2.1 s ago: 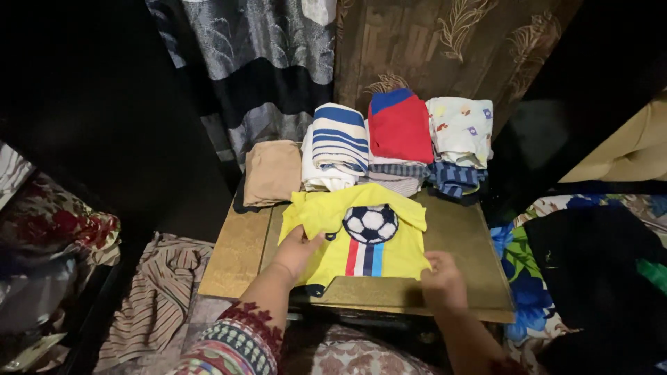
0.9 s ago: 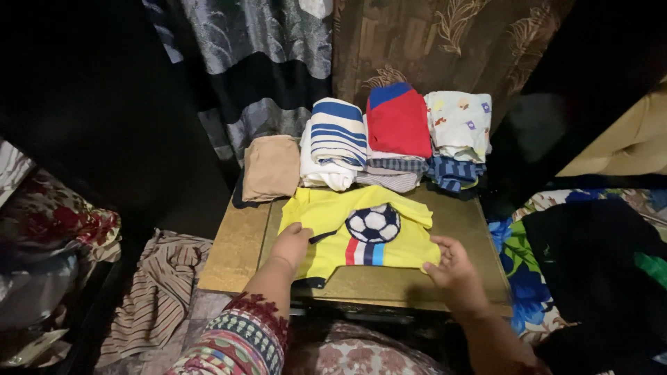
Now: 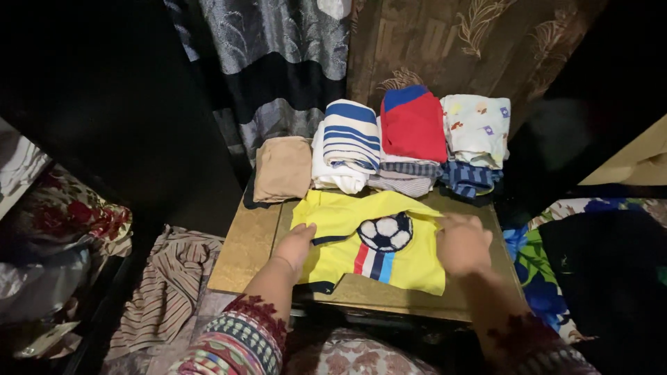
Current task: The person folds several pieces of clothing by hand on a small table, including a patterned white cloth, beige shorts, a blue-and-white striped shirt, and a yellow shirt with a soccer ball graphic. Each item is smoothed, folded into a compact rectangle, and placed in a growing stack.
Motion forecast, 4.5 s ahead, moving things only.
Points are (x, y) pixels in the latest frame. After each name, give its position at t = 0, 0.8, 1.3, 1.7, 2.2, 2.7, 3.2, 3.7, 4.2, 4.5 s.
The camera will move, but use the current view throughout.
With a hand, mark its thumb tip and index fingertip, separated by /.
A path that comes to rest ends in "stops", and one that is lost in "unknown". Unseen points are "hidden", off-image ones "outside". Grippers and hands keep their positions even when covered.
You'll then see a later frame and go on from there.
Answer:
yellow soccer ball shirt: (370, 240) (396, 205) (388, 249) (388, 247) (387, 250) (386, 249) (388, 249) (385, 254) (379, 252) (379, 251)
left hand: (313, 225)/(309, 225) (296, 163)/(304, 142) (304, 242)/(311, 248) (317, 241)/(317, 229) (309, 249)/(315, 250) (306, 263)/(317, 241) (345, 280)/(348, 261) (324, 204)/(312, 212) (332, 226)/(339, 197) (326, 228)/(333, 214)
right hand: (441, 234)/(439, 221) (519, 225)/(521, 227) (468, 305)/(457, 297) (465, 292)/(457, 282) (461, 287)/(449, 275) (460, 291)/(450, 267) (405, 313)/(410, 269) (437, 239)/(441, 220) (427, 230)/(433, 216) (432, 243)/(436, 230)

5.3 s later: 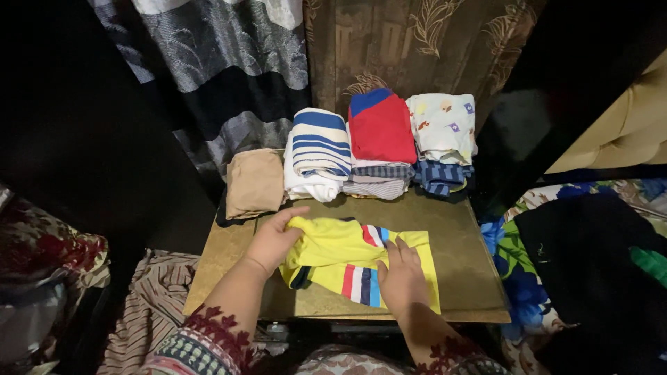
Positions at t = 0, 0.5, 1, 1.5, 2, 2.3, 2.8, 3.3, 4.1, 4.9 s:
yellow soccer ball shirt: (356, 262) (356, 266) (357, 268) (352, 256) (354, 249) (354, 249) (362, 256) (361, 261) (359, 264) (367, 268)
left hand: (301, 234)/(309, 214) (314, 237)/(305, 233) (320, 243)/(321, 229) (300, 204)/(302, 196) (273, 258)/(278, 232) (280, 276)/(291, 242) (294, 277)/(295, 269) (273, 277)/(272, 263) (318, 258)/(325, 252) (295, 283)/(313, 265)
right hand: (380, 263)/(388, 242) (380, 264)/(387, 244) (378, 264)/(386, 246) (378, 265)/(390, 239) (392, 264)/(397, 253) (399, 284)/(395, 269) (438, 313)/(417, 289) (455, 308)/(440, 299) (405, 271)/(403, 255) (445, 269)/(436, 257)

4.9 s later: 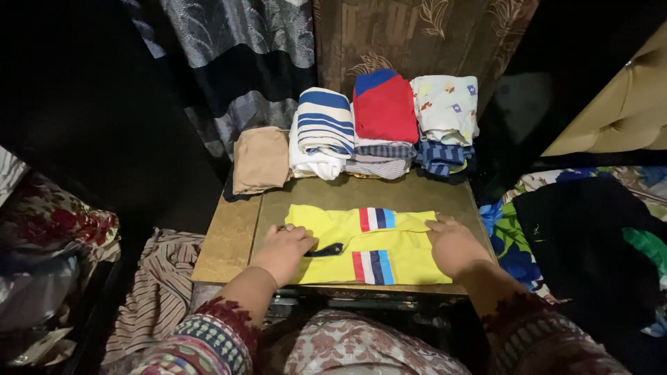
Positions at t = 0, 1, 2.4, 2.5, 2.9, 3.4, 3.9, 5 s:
yellow soccer ball shirt: (367, 245) (362, 244) (316, 244) (318, 243) (318, 244) (319, 230) (313, 229) (315, 117)
left hand: (298, 256)/(315, 240) (333, 264)/(321, 227) (300, 239)/(305, 217) (301, 243)/(304, 217) (331, 290)/(324, 228) (316, 242)/(320, 243) (289, 231)/(319, 223) (299, 127)/(297, 109)
right hand: (442, 248)/(434, 237) (415, 244)/(447, 233) (318, 261)/(328, 220) (325, 272)/(336, 229) (349, 245)/(361, 226) (360, 211)/(361, 200) (350, 215)/(336, 211) (345, 126)/(345, 107)

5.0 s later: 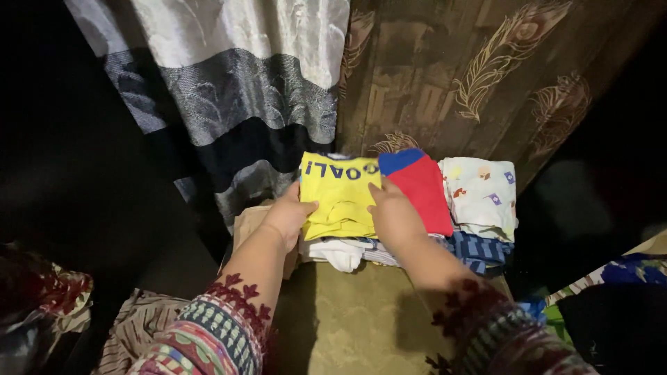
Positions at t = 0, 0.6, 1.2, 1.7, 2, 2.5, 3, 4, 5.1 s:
white printed shirt with peach sleeves: hidden outside outside outside outside outside outside (439, 349) (400, 374)
left hand: (319, 203)/(317, 180) (385, 267)/(371, 238) (562, 347)/(553, 310) outside outside outside outside (408, 317)/(434, 309) (342, 315)/(328, 303)
right hand: (372, 206)/(373, 183) (437, 279)/(433, 264) outside/(664, 361) outside outside outside outside outside (566, 361)/(565, 317)

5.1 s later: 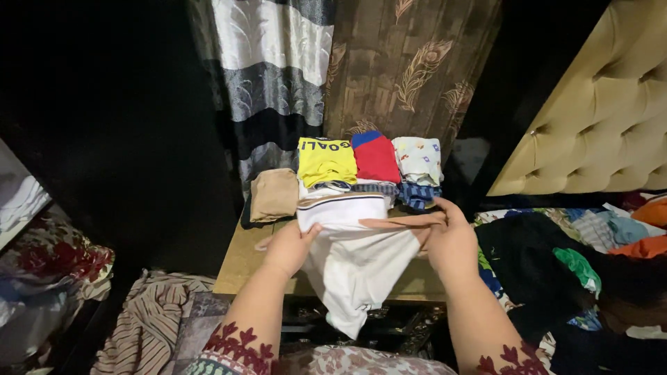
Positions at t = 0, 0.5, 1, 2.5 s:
white printed shirt with peach sleeves: (356, 253) (376, 237) (352, 249) (341, 261)
left hand: (320, 226)/(311, 229) (342, 194)/(347, 191) (280, 243)/(279, 236) (299, 269)/(287, 267)
right hand: (437, 222)/(436, 202) (473, 214)/(468, 208) (354, 270)/(342, 266) (383, 308)/(379, 298)

